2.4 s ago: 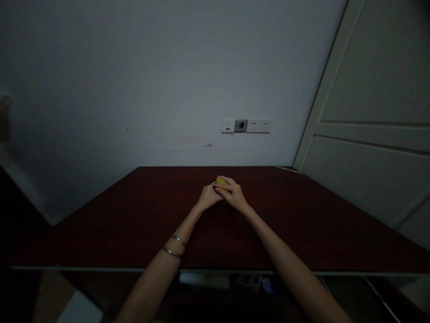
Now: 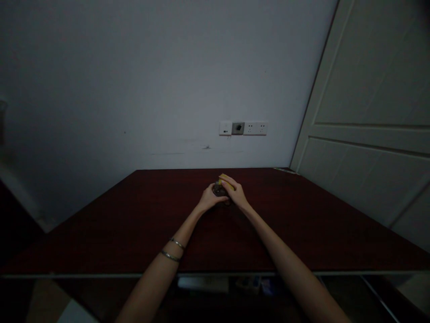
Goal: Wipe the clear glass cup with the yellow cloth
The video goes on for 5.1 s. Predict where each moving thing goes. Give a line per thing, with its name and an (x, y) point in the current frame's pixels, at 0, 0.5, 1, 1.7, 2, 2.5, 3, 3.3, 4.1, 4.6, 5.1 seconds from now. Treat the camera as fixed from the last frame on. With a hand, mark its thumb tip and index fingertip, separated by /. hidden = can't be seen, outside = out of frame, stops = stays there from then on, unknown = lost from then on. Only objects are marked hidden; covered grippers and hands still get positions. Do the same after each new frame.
yellow cloth: (225, 184) (225, 182) (225, 181) (224, 183) (224, 184) (226, 181) (227, 186) (224, 183) (227, 190) (228, 190) (229, 198)

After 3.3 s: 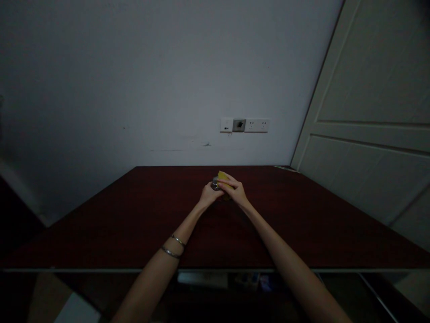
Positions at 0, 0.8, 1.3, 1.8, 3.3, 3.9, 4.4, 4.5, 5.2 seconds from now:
yellow cloth: (224, 180) (226, 187) (228, 188) (229, 196) (223, 185) (225, 184) stops
left hand: (226, 191)/(220, 184) (226, 191)/(219, 181) (227, 193)/(221, 181) (227, 196)/(218, 178) (227, 197)/(222, 184) (227, 197)/(221, 184) (228, 191)/(223, 185) (229, 193)/(223, 185) (231, 198)/(223, 182)
right hand: (221, 184)/(218, 179) (223, 182)/(222, 171) (222, 186)/(224, 171) (223, 181)/(222, 176) stops

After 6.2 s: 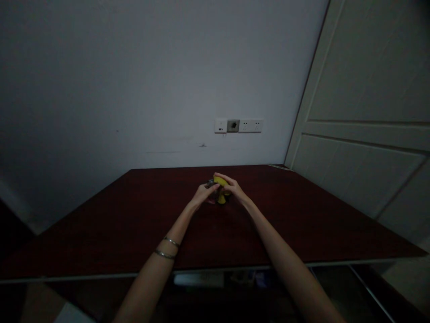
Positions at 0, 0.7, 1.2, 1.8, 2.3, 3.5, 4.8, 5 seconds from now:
yellow cloth: (221, 187) (225, 187) (222, 191) (221, 180) (219, 182) (220, 177) (219, 179) (216, 184)
left hand: (219, 185)/(218, 187) (220, 189)/(216, 183) (221, 195)/(216, 183) (226, 200)/(218, 181) (222, 196)/(217, 185) (224, 192)/(220, 183) (223, 197)/(219, 187) (219, 195)/(218, 190)
right hand: (222, 188)/(216, 174) (219, 184)/(222, 171) (217, 186)/(218, 175) (222, 177)/(218, 176) (215, 187)/(211, 183) (221, 179)/(217, 174) (217, 184)/(215, 180) (212, 190)/(209, 187)

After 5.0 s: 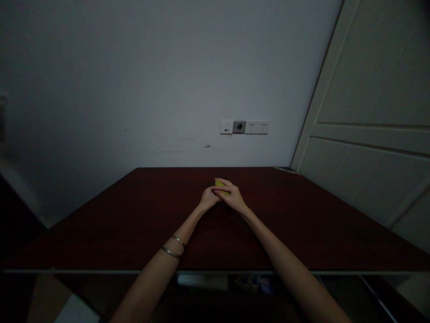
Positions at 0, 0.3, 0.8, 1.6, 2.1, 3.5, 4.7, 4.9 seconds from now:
yellow cloth: (221, 185) (225, 192) (224, 185) (226, 187) (229, 190) (226, 184) stops
left hand: (224, 196)/(223, 191) (228, 197)/(224, 190) (227, 195)/(223, 186) (225, 190)/(223, 189) (220, 185)/(217, 181) (229, 196)/(220, 179) (229, 201)/(223, 181) (229, 200)/(223, 182)
right hand: (217, 191)/(214, 187) (224, 181)/(222, 178) (223, 183)/(221, 179) (219, 199)/(222, 174) (222, 188)/(226, 174) (225, 182)/(222, 178) (222, 185)/(219, 182) (221, 185)/(219, 181)

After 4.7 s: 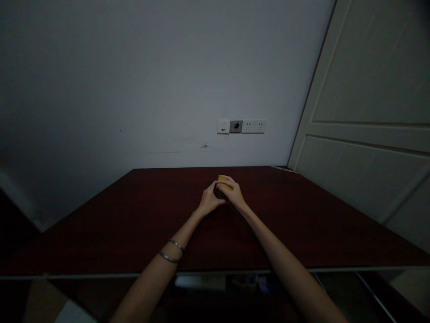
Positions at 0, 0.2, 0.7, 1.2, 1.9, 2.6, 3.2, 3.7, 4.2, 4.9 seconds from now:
yellow cloth: (224, 181) (224, 181) (225, 181) (226, 184) (226, 186) (226, 181) (226, 187) (226, 193) stops
left hand: (227, 201)/(221, 181) (227, 200)/(221, 182) (227, 199)/(221, 183) (230, 199)/(221, 182) (229, 197)/(219, 183) (229, 195)/(221, 183) (228, 194)/(220, 182) stops
right hand: (220, 185)/(217, 182) (219, 185)/(217, 181) (219, 186)/(216, 181) (224, 179)/(221, 177) (223, 182)/(220, 179) (224, 183)/(221, 181) (224, 181)/(222, 179) (226, 178)/(223, 176) (223, 187)/(221, 175) (221, 184)/(222, 177)

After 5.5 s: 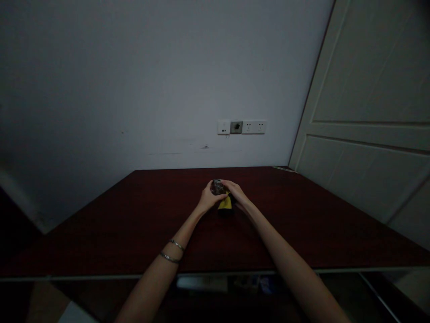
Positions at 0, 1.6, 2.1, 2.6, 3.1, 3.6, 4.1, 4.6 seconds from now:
yellow cloth: (226, 201) (221, 177) (223, 178) (222, 177) (220, 181) (221, 180) (224, 186) (225, 184)

